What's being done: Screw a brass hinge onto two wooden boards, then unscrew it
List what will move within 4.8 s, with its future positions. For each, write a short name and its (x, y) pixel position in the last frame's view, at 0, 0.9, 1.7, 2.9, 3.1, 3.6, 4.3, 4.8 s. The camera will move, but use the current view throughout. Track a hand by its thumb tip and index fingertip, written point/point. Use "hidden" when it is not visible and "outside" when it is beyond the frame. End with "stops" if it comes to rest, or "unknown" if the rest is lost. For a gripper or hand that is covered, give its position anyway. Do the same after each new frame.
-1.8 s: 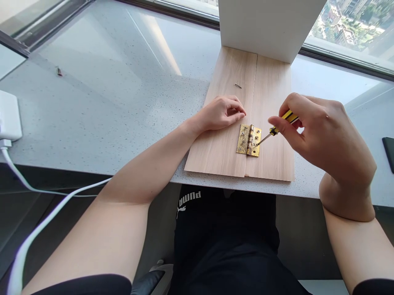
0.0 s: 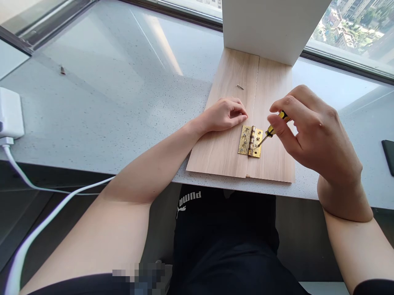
yellow and black screwdriver: (274, 128) (265, 132) (276, 132) (278, 133) (277, 131) (276, 132) (277, 132) (280, 134)
right hand: (272, 118)/(269, 123) (269, 130)/(243, 118) (279, 126)/(267, 128) (286, 129)/(268, 125) (281, 129)/(269, 124) (278, 129)/(266, 121) (277, 127)/(272, 127) (274, 130)/(273, 121)

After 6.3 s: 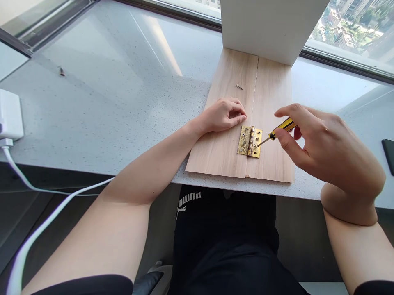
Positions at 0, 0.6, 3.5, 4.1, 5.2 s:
right hand: (280, 128)/(275, 127) (267, 134)/(273, 139) (275, 133)/(267, 136) (278, 127)/(272, 130) (265, 134)/(276, 130)

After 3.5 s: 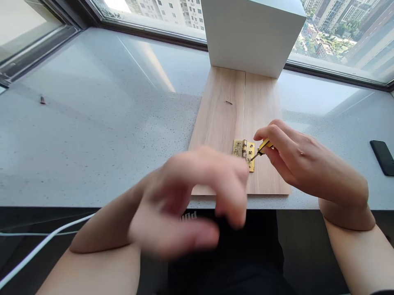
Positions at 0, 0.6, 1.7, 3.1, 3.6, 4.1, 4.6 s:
right hand: (267, 149)/(260, 151) (269, 142)/(264, 145) (258, 148)/(268, 144) (267, 142)/(259, 137) (261, 141)/(264, 149) (267, 151)/(254, 147) (253, 149)/(272, 149)

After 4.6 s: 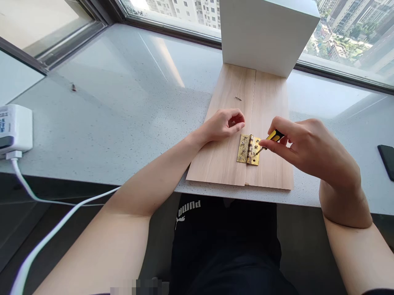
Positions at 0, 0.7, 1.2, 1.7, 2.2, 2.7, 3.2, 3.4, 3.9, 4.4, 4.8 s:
yellow and black screwdriver: (270, 140) (268, 138) (270, 139) (271, 148) (267, 139) (266, 134) (270, 137) (270, 135) (268, 135) (269, 139) (270, 139)
right hand: (258, 142)/(276, 143) (270, 133)/(260, 130) (268, 130)/(274, 139) (268, 156)/(260, 156) (260, 142)/(271, 144) (261, 133)/(266, 132) (275, 135)/(259, 132) (274, 134)/(261, 127) (260, 137)/(262, 130) (266, 140)/(263, 132) (262, 142)/(284, 143)

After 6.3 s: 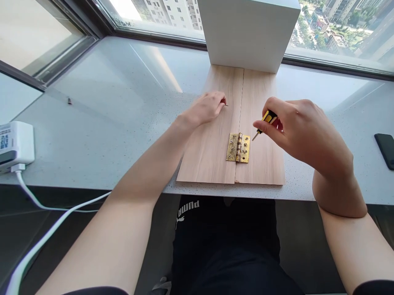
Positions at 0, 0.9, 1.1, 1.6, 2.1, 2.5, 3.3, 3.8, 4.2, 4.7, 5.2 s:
yellow and black screwdriver: (265, 123) (270, 122) (269, 123) (269, 126) (261, 138) (261, 139) (256, 139) (249, 142) (254, 141) (252, 140) (250, 138)
small metal screw: (226, 105) hidden hidden hidden (246, 156) (245, 157) (234, 158) (229, 160) stops
left hand: (224, 106)/(225, 109) (247, 164)/(243, 166) (246, 161)/(244, 168) (247, 160)/(245, 156) (246, 160)/(247, 152) (245, 159)/(246, 152) (246, 160)/(247, 152) (226, 112)/(223, 112) stops
right hand: (256, 123)/(266, 127) (256, 119)/(279, 122) (256, 119)/(279, 125) (258, 126)/(276, 128) (256, 139)/(267, 144) (256, 140)/(264, 146) (254, 140)/(255, 145) (260, 139)/(240, 138) (261, 132)/(250, 139) (255, 133)/(257, 143) unknown

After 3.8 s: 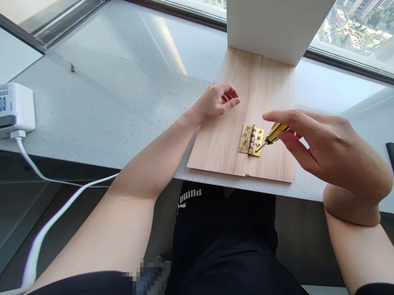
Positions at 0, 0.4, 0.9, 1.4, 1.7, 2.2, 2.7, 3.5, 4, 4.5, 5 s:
right hand: (287, 133)/(263, 129) (289, 126)/(272, 132) (282, 126)/(278, 137) unknown

